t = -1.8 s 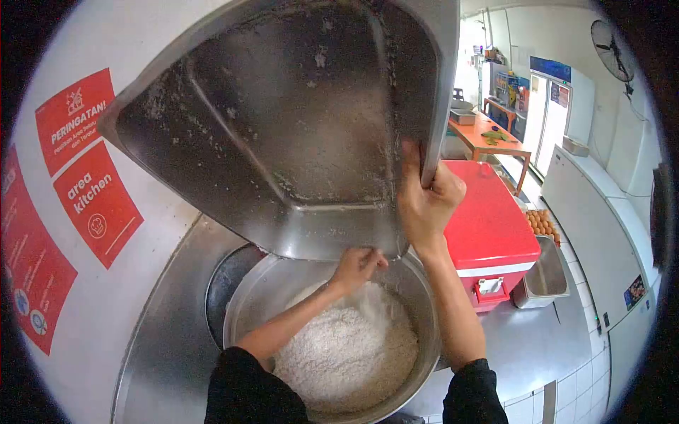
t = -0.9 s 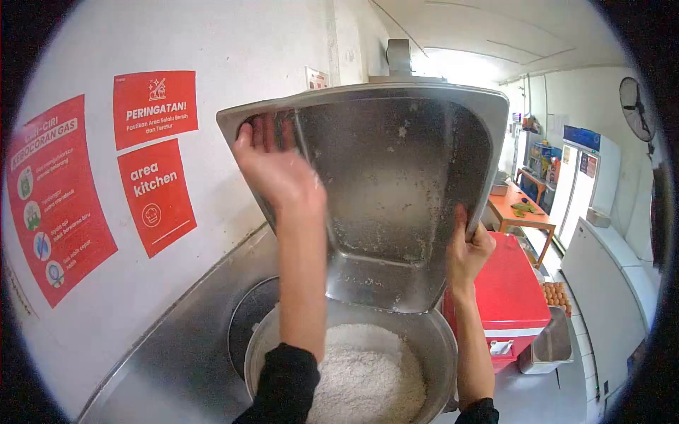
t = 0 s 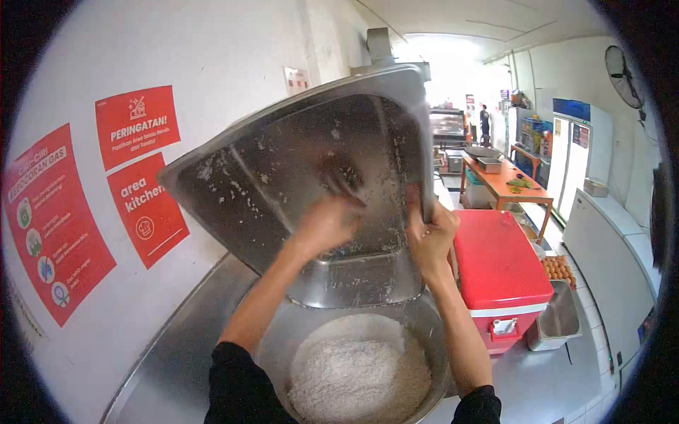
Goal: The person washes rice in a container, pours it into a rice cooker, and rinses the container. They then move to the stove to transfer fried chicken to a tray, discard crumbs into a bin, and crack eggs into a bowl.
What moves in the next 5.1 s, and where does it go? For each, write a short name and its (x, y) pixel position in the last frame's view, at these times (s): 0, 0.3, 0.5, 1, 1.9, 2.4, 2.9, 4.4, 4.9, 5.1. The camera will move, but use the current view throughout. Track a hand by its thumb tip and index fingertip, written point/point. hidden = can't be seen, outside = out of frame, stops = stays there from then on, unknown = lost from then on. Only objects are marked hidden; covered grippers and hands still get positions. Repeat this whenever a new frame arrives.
large steel container: (324, 185) (339, 198) (359, 177) (340, 194) (332, 212) (555, 369) hidden hidden hidden hidden
left hand: (356, 214)/(358, 202) (301, 170)/(300, 153) (308, 147)/(303, 121) (311, 204)/(294, 172) (340, 344)/(336, 342) (290, 293)/(291, 276) (563, 282)/(525, 268) unknown
right hand: (418, 194)/(421, 204) (436, 194)/(434, 218) (454, 182)/(452, 205) (442, 193)/(442, 208) (463, 244)/(455, 280) (552, 391)/(596, 359) unknown

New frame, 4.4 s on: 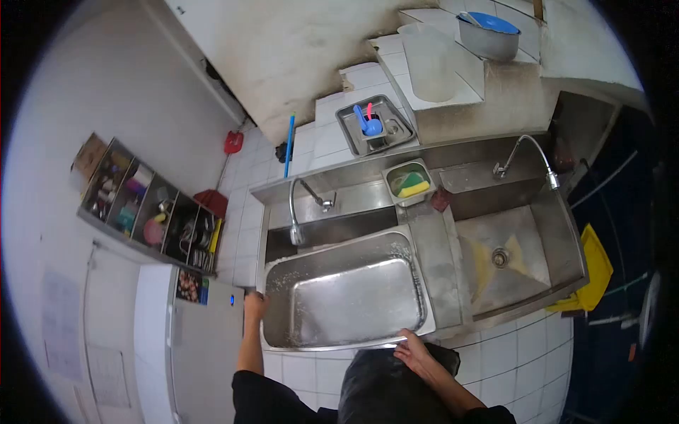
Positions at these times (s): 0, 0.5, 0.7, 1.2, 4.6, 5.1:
large steel container: (345, 295) (342, 268) (348, 269) (343, 280) hidden hidden
left hand: (267, 293)/(262, 295) (323, 215)/(325, 207) (336, 195)/(328, 184) (311, 230)/(324, 236) unknown
right hand: (398, 332)/(400, 334) (366, 298)/(369, 303) (372, 296)/(376, 300) (373, 307)/(373, 311) unknown

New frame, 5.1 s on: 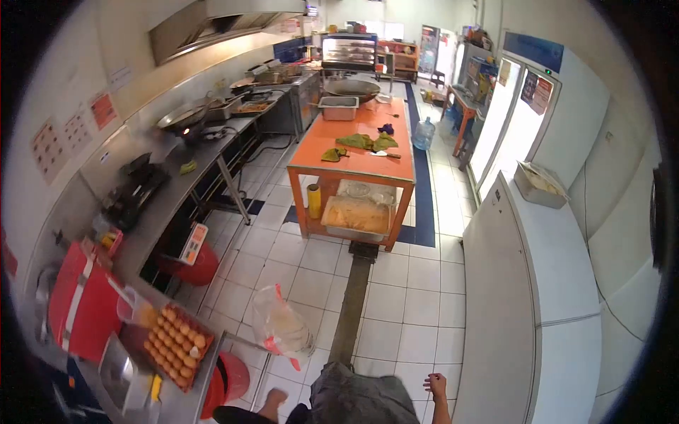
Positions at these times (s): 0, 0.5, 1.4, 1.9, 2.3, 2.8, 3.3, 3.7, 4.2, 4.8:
left hand: (287, 392)/(285, 392) (343, 263)/(342, 264) (250, 234)/(251, 236) (235, 201)/(235, 205) unknown
right hand: (431, 373)/(429, 373) (438, 331)/(436, 332) (312, 181)/(312, 185) (271, 150)/(271, 153) unknown

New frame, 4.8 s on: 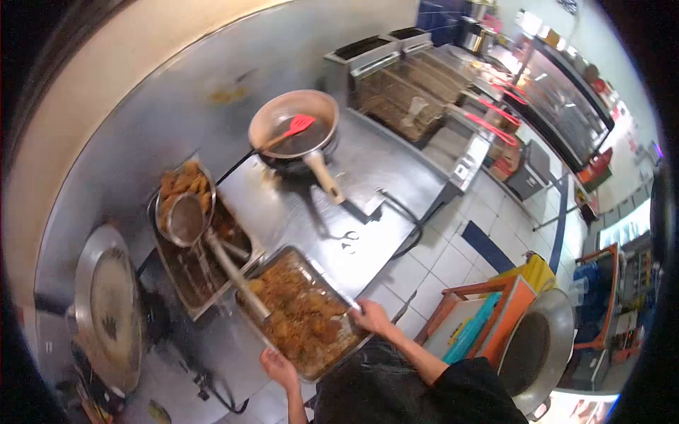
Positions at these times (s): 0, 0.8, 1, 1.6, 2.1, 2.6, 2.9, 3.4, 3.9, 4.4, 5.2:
metal tray of fried chicken: (302, 313) (384, 286) (417, 238) (431, 96) (418, 83) stops
orange glove packet: hidden hidden hidden hidden hidden (604, 101) (604, 101) (604, 101) (604, 101) (604, 103) (585, 77)
left hand: (274, 350)/(271, 347) (375, 355)/(370, 355) (414, 329)/(399, 335) (406, 111)/(407, 118) (401, 88)/(394, 96) (488, 44)/(478, 40) (539, 51)/(536, 49) (568, 70)/(569, 70) (606, 100)/(607, 99) (605, 100)/(604, 95) (592, 85)/(590, 80)
right hand: (352, 306)/(356, 303) (425, 247)/(422, 247) (457, 191)/(451, 198) (462, 82)/(463, 92) (441, 71)/(442, 79) (544, 74)/(541, 74) (574, 78)/(576, 80) (610, 102)/(611, 104) (606, 100)/(606, 93) (612, 107)/(612, 108) (605, 85)/(603, 84)

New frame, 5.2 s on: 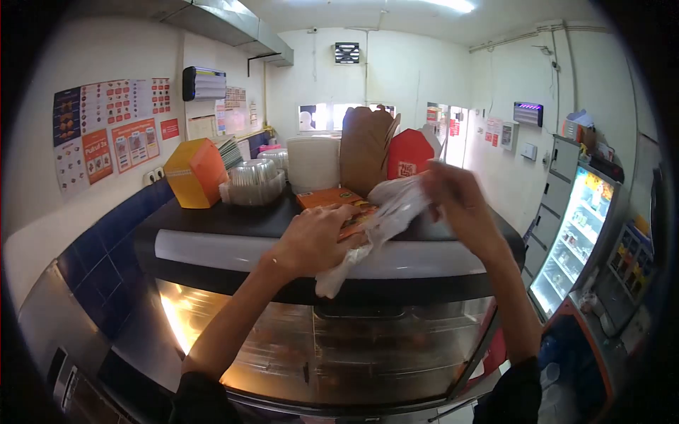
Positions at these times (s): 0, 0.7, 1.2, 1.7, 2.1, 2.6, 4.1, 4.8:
orange glove packet: (334, 207) (351, 211) hidden hidden hidden hidden hidden hidden
clear plastic glove: (395, 209) (404, 400) outside hidden hidden hidden hidden hidden
left hand: (367, 236)/(352, 210) (409, 413)/(368, 399) outside unknown
right hand: (433, 175)/(424, 175) (414, 398)/(415, 389) outside unknown

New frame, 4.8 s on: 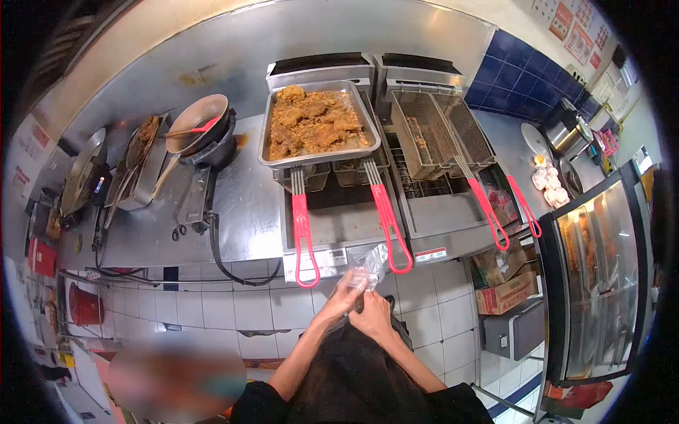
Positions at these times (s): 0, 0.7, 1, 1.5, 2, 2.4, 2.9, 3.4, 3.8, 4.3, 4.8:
metal tray of fried chicken: (317, 124) (317, 124) (317, 124) (317, 124) (317, 124) (317, 124) (317, 124) (317, 124) (317, 124) (322, 119) (345, 115)
clear plastic glove: (366, 268) (356, 275) (357, 277) (361, 280) (339, 274) (336, 282) (322, 285) (307, 287) (265, 280) (271, 137) (315, 126)
piece of fried chicken: hidden hidden hidden hidden hidden hidden hidden hidden hidden (294, 138) (322, 113)
left hand: (364, 277)/(369, 275) (365, 276)/(359, 256) (365, 268)/(360, 256) (379, 272)/(359, 251) (338, 265)/(337, 256) (320, 270)/(325, 252) (314, 268)/(314, 256) (301, 270)/(299, 253) (237, 265)/(252, 249) (288, 121)/(275, 134) (335, 117)/(313, 106)
right hand: (354, 302)/(362, 296) (367, 292)/(370, 293) (364, 291)/(367, 288) (367, 299)/(366, 299) (344, 307)/(348, 299) (352, 308)/(356, 305) (334, 316)/(342, 319) (320, 301)/(323, 295) (330, 307)/(320, 304) (361, 117)/(360, 127) (382, 134)/(377, 127)

